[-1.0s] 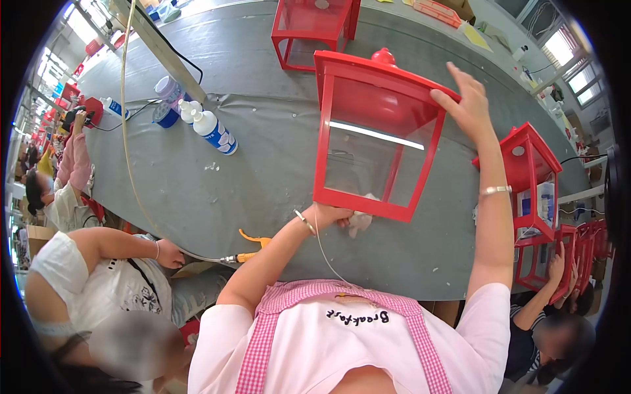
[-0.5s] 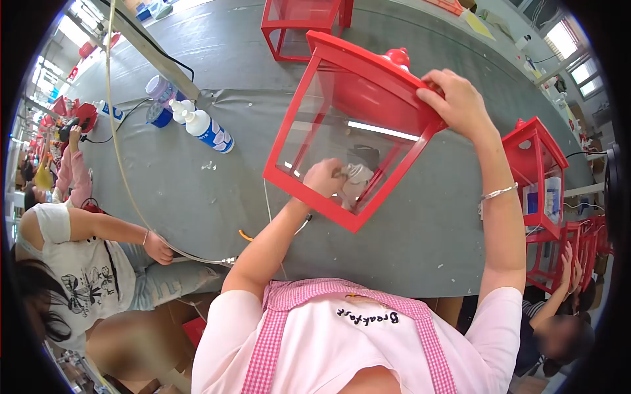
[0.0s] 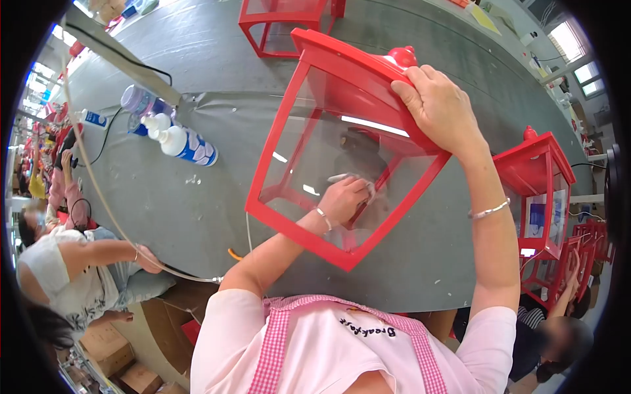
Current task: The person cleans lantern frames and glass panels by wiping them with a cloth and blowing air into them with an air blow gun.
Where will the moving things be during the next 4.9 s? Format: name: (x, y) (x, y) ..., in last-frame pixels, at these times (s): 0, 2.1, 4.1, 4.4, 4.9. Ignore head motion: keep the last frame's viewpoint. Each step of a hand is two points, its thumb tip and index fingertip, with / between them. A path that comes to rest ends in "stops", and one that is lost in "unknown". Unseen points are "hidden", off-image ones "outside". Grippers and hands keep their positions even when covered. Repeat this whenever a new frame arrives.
red lantern with glass panels: (353, 146) (306, 162) (325, 150) (332, 165) (335, 166)
small white wiping cloth: (363, 187) hidden (316, 187) (316, 187) (325, 191)
left hand: (359, 197)/(367, 192) (341, 221)/(347, 214) (297, 284)/(300, 281) (322, 237)/(323, 225) (319, 201)/(324, 193)
right hand: (397, 84)/(410, 79) (272, 126)/(269, 118) (370, 94)/(370, 75) (382, 110)/(389, 91) (382, 111)/(400, 100)

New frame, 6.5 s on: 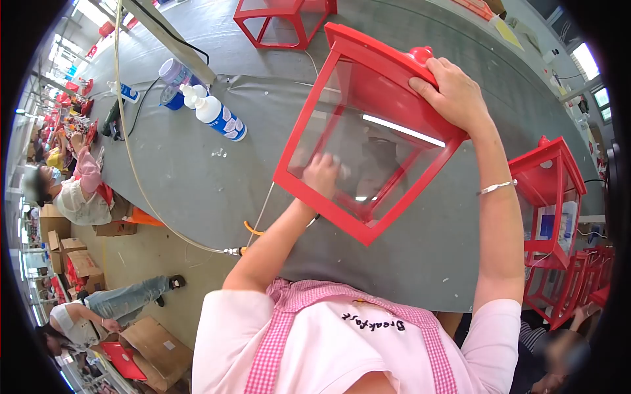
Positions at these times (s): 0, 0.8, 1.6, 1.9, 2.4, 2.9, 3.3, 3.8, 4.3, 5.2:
red lantern with glass panels: (373, 133) (366, 131) (405, 169) (411, 172) (401, 179) (395, 174) (393, 172) (393, 171) (395, 176) (399, 175)
small white wiping cloth: (339, 167) (372, 209) (355, 171) (351, 175) (344, 181) (379, 189) (412, 183) (422, 178) hidden hidden
left hand: (335, 175)/(341, 168) (363, 206)/(367, 204) (351, 176)/(356, 168) (408, 162)/(416, 155) (346, 199)/(349, 191) (374, 206)/(382, 202) (397, 197)/(402, 194) (415, 190)/(417, 189) (366, 232)/(373, 226) (375, 230)/(378, 225)
right hand: (416, 78)/(431, 73) (401, 67)/(412, 54) (476, 216)/(481, 211) (522, 203)/(524, 189) (462, 140)/(473, 124) (464, 136)/(473, 121) (463, 135)/(471, 119) (466, 134)/(473, 117) (469, 139)/(475, 123) (470, 139)/(471, 121)

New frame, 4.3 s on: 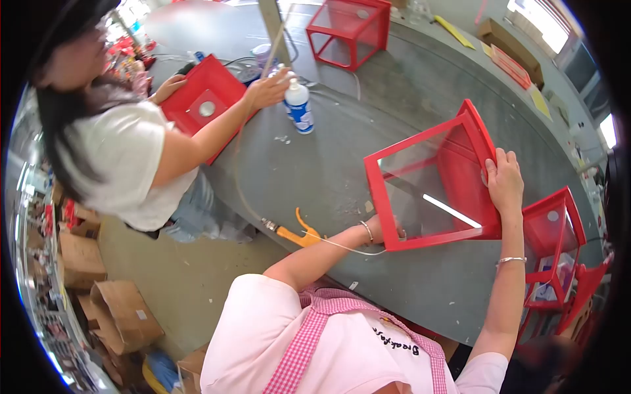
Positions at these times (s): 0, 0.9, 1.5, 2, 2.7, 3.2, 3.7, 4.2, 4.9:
red lantern with glass panels: (436, 182) (438, 183) (443, 185) (440, 184) (439, 183) (438, 186) (422, 148) (437, 173) (431, 166)
left hand: (395, 238)/(401, 235) (400, 241)/(404, 238) (393, 216)/(393, 213) (413, 185)/(410, 184) (414, 189)/(411, 189) (397, 242)/(402, 234) (369, 177)/(370, 177) (428, 164)/(432, 161) (386, 208)/(391, 205)
right hand: (492, 161)/(498, 151) (493, 161)/(495, 150) (495, 164)/(499, 153) (494, 165)/(499, 153) (495, 165)/(499, 153) (481, 132)/(488, 123) (496, 167)/(504, 160) (515, 210)/(518, 202) (480, 148)/(490, 143)

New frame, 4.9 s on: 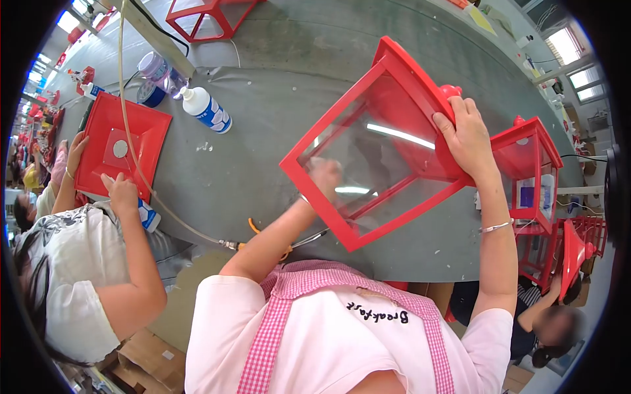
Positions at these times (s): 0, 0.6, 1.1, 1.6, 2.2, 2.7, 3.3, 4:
small white wiping cloth: (330, 167) (378, 149) (373, 113) (372, 184) (337, 160) (404, 167) (381, 185) (356, 204)
left hand: (339, 188)/(343, 182) (372, 156)/(376, 150) (376, 139)/(382, 132) (369, 198)/(377, 195) (336, 179)/(343, 173) (401, 176)/(407, 173) (356, 210)/(356, 208) (352, 207)/(358, 204)
right hand: (439, 114)/(450, 102) (441, 112)/(450, 102) (440, 112)/(449, 101) (438, 114)/(449, 104) (440, 114)/(451, 103) (439, 113)/(449, 102) (441, 114)/(445, 93) (394, 57)/(405, 48)

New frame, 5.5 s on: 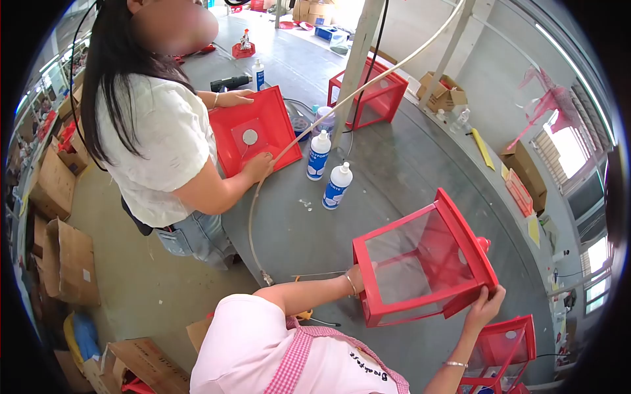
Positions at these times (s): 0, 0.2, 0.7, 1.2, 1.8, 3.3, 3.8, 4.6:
red lantern with glass panels: (422, 261) (426, 279) (425, 289) (425, 284) (425, 281) (439, 278) (436, 277) (427, 284)
small white wiping cloth: hidden hidden hidden (394, 304) hidden (424, 304) (413, 266) (393, 323)
left hand: (373, 276)/(372, 274) (372, 284)/(369, 283) (418, 280)/(418, 277) (389, 315)/(390, 314) (395, 286)/(396, 284) (417, 315)/(419, 315) (407, 272)/(411, 271) (384, 325)/(393, 322)
right hand: (489, 288)/(492, 287) (480, 317)/(484, 314) (491, 295)/(495, 291) (473, 285)/(481, 284) (479, 282)/(486, 286) stops

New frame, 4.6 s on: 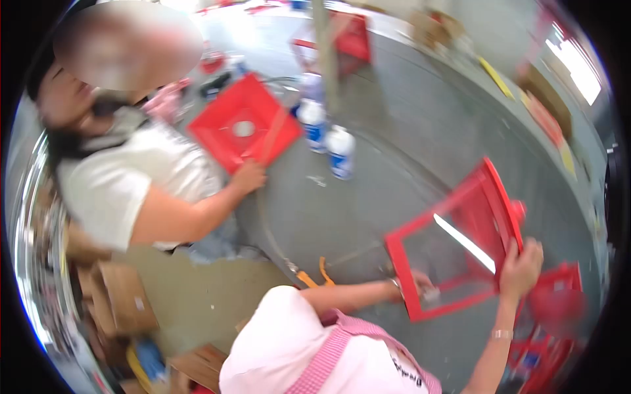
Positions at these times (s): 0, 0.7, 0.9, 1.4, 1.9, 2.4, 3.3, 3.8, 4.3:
red lantern with glass panels: (458, 246) (452, 248) (453, 246) (450, 223) (457, 253) (458, 257) (456, 263) (460, 293) (460, 250)
small white wiping cloth: (430, 293) (410, 293) (409, 291) hidden hidden hidden hidden hidden (412, 295)
left hand: (420, 296)/(430, 291) (403, 295)/(417, 286) (402, 292)/(416, 284) (413, 252)/(414, 249) (412, 259)/(409, 255) (451, 252)/(453, 249) (407, 299)/(410, 297) stops
right hand: (519, 241)/(530, 240) (506, 204)/(513, 203) (505, 193)/(511, 191) (523, 254)/(527, 249) (506, 306)/(513, 301) (519, 269)/(526, 269) (519, 272)/(525, 274) (533, 300)/(534, 297) unknown

